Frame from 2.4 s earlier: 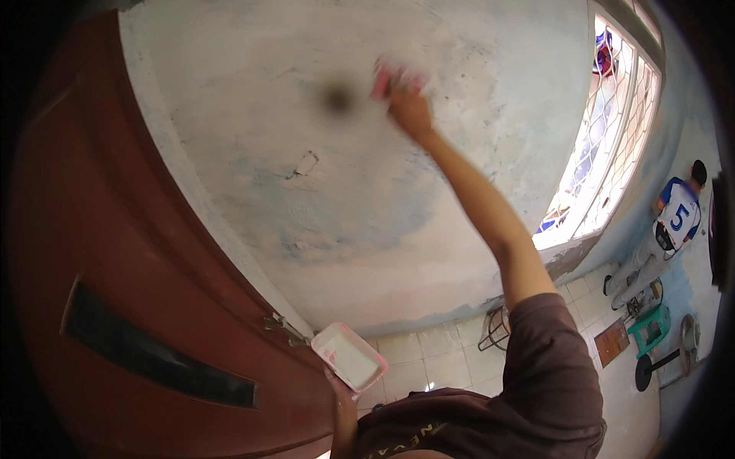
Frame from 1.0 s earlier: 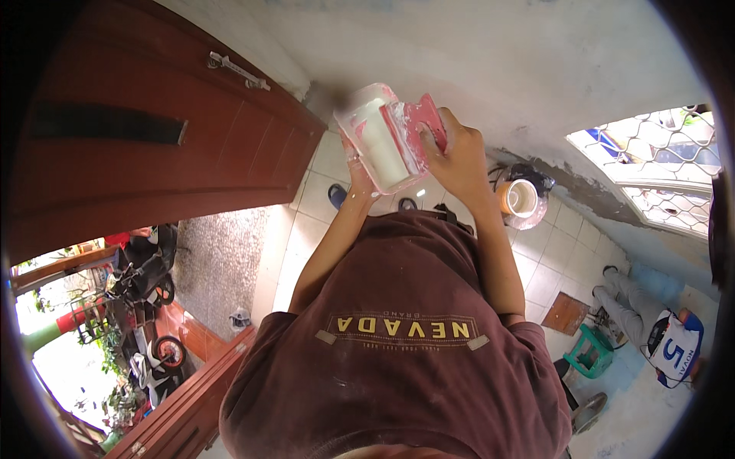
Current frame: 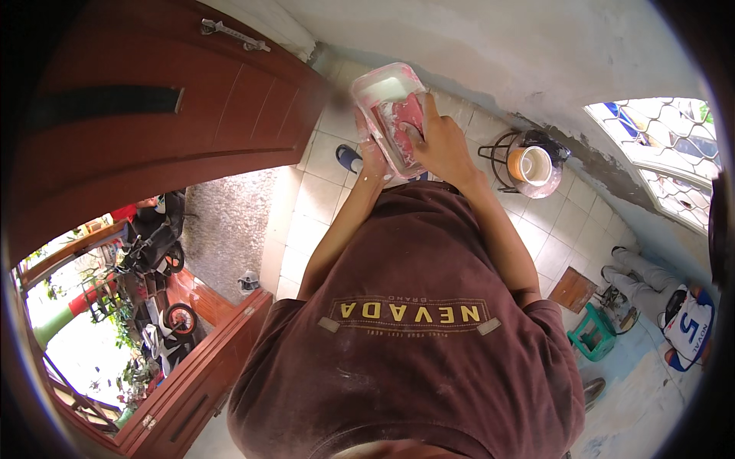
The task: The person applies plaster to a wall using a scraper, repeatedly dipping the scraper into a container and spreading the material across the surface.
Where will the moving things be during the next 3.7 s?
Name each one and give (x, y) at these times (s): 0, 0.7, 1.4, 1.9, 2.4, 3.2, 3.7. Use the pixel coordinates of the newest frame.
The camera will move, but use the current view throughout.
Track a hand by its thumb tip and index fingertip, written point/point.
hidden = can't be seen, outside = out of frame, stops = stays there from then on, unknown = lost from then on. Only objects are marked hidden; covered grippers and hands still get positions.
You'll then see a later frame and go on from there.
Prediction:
pink plastic plaster container: (388, 115) (392, 120) (374, 123) (383, 125) (399, 132) (371, 131) (358, 132)
red plastic scraper: (402, 124) (425, 91) (407, 125) (397, 132) (408, 133) (377, 130) (371, 128)
left hand: (351, 110)/(387, 93) (353, 107)/(385, 90) (353, 120)/(378, 102) (356, 116)/(388, 99) (355, 112)/(386, 97) (342, 124)/(373, 107) (341, 123)/(368, 102)
right hand: (410, 131)/(422, 100) (430, 111)/(445, 100) (420, 127)/(430, 106) (409, 135)/(415, 107) (415, 127)/(421, 108) (393, 141)/(395, 122) (388, 137)/(393, 119)

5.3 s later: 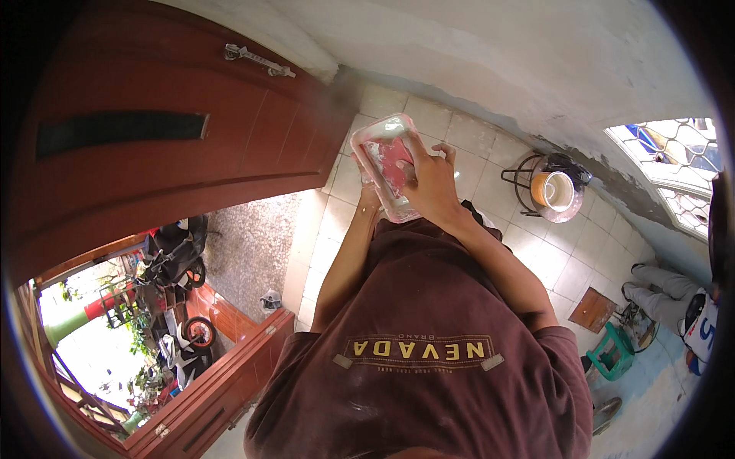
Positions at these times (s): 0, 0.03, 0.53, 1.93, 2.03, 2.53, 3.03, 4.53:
pink plastic plaster container: (388, 166) (390, 166) (408, 173) (413, 143) (412, 144) (415, 141) (426, 130) (331, 74)
red plastic scraper: (394, 162) (395, 161) (413, 169) (426, 152) (428, 153) (458, 136) (488, 107) hidden
left hand: (352, 151)/(393, 131) (352, 150)/(394, 130) (368, 142)/(413, 136) (380, 130)/(410, 125) (380, 131)/(410, 126) (375, 129)/(417, 121) (404, 111)/(432, 110) (306, 70)/(334, 65)
right hand: (412, 170)/(405, 137) (411, 170)/(405, 138) (426, 164)/(429, 149) (441, 147)/(438, 136) (443, 146)/(439, 135) (474, 136)/(463, 125) (505, 122)/(484, 100) unknown

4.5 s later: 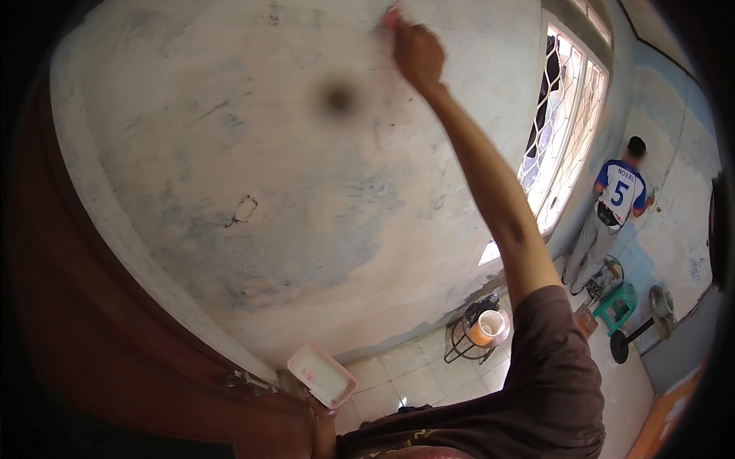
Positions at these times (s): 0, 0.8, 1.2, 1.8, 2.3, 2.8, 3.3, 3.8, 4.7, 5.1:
pink plastic plaster container: (322, 375) (322, 392) (326, 395) (327, 389) (338, 378) (380, 366) (386, 365) (396, 356) (383, 358) (376, 354)
red plastic scraper: (393, 20) (321, 90) (356, 84) (324, 183) (374, 206) (395, 141) (403, 268) (405, 358) (396, 336) (386, 335)
left hand: (298, 381)/(319, 367) (297, 400)/(312, 382) (300, 404)/(315, 388) (300, 397)/(313, 378) (314, 386)/(326, 367) (356, 377)/(368, 358) (368, 374)/(366, 357) (368, 372)/(379, 347) (349, 359)/(370, 338) (341, 354)/(366, 332)
right hand: (401, 34)/(399, 27) (329, 115)/(335, 91) (371, 92)/(367, 80) (343, 184)/(327, 175) (381, 219)/(374, 204) (397, 155)/(389, 136) (413, 259)/(406, 254) (415, 355)/(411, 346) (400, 331)/(404, 332) (392, 342)/(396, 338)

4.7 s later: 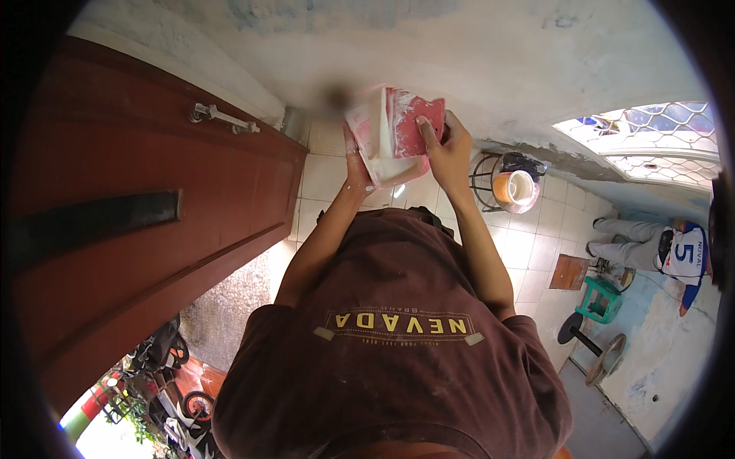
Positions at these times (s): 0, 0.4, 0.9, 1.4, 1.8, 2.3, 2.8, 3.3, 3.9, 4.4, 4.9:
pink plastic plaster container: (384, 140) (377, 130) (352, 134) (354, 153) (350, 142) (327, 144) (331, 148) (346, 147) hidden hidden (349, 146)
red plastic scraper: (413, 123) (397, 113) (348, 134) (359, 148) (340, 138) (331, 153) (337, 155) (349, 158) (347, 155) (350, 156) (362, 162)
left hand: (341, 120)/(383, 108) (334, 110)/(382, 97) (315, 122)/(353, 110) (313, 125)/(358, 122) (316, 126)/(355, 120) (310, 131)/(343, 121) (297, 133)/(338, 127) (315, 132)/(350, 132) unknown
right hand: (421, 120)/(426, 123) (400, 127)/(408, 124) (355, 143)/(363, 99) (366, 139)/(375, 125) (349, 143)/(355, 135) (340, 158)/(349, 144) (348, 153)/(354, 145) (360, 151)/(364, 143) (357, 145)/(361, 136) (365, 149)/(367, 140) (372, 160)/(377, 155)

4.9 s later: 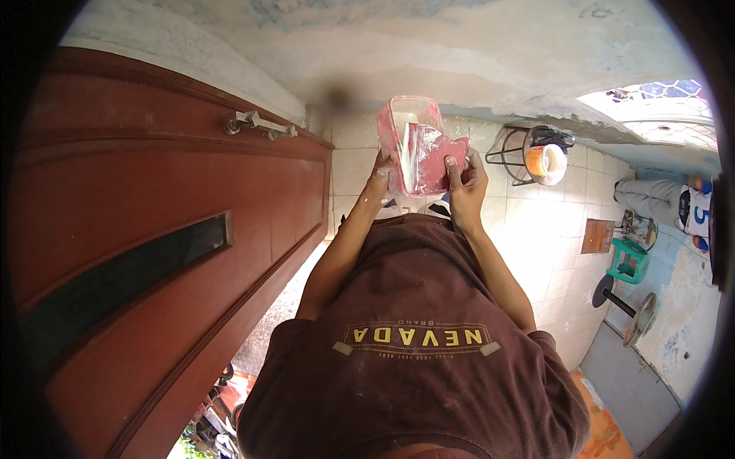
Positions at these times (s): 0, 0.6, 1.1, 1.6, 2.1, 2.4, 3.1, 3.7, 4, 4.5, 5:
pink plastic plaster container: (411, 142) (407, 141) (400, 128) (396, 115) (392, 115) (397, 115) (373, 119) (378, 129) (379, 132) (374, 131) (383, 129)
red plastic scraper: (435, 160) (455, 125) (512, 64) hidden outside hidden hidden hidden outside outside outside
left hand: (381, 152)/(405, 136) (360, 134)/(402, 123) (359, 122)/(394, 108) (353, 111)/(387, 96) (354, 110)/(386, 97) (359, 111)/(390, 99) (339, 120)/(369, 100) (338, 129)/(368, 109) (344, 130)/(373, 112) (337, 132)/(367, 114) (346, 128)/(379, 110)
right hand: (448, 157)/(448, 150) (473, 123)/(458, 117) (523, 78)/(491, 58) unknown

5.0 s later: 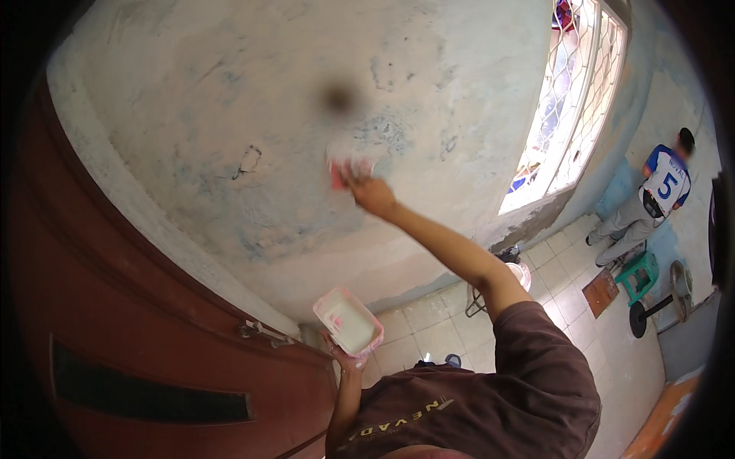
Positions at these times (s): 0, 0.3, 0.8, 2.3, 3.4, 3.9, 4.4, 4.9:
pink plastic plaster container: (348, 324) (354, 325) (388, 306) (364, 312) (392, 316) (454, 301) (452, 311) (431, 315)
red plastic scraper: (349, 171) (407, 77) (361, 195) (385, 133) (434, 233) (474, 277) (483, 286) (478, 287)
left hand: (322, 330)/(341, 312) (325, 335)/(343, 314) (362, 318)/(378, 298) (337, 322)/(353, 302) (372, 332)/(384, 310) (448, 302)/(447, 288) (446, 309)/(450, 291) (427, 337)/(419, 311)
right hand: (358, 187)/(344, 164) (417, 88)/(411, 65) (354, 213)/(346, 192) (392, 147)/(383, 124) (442, 234)/(439, 230) (479, 275)/(478, 268) (491, 282)/(489, 275) (485, 291)/(487, 283)

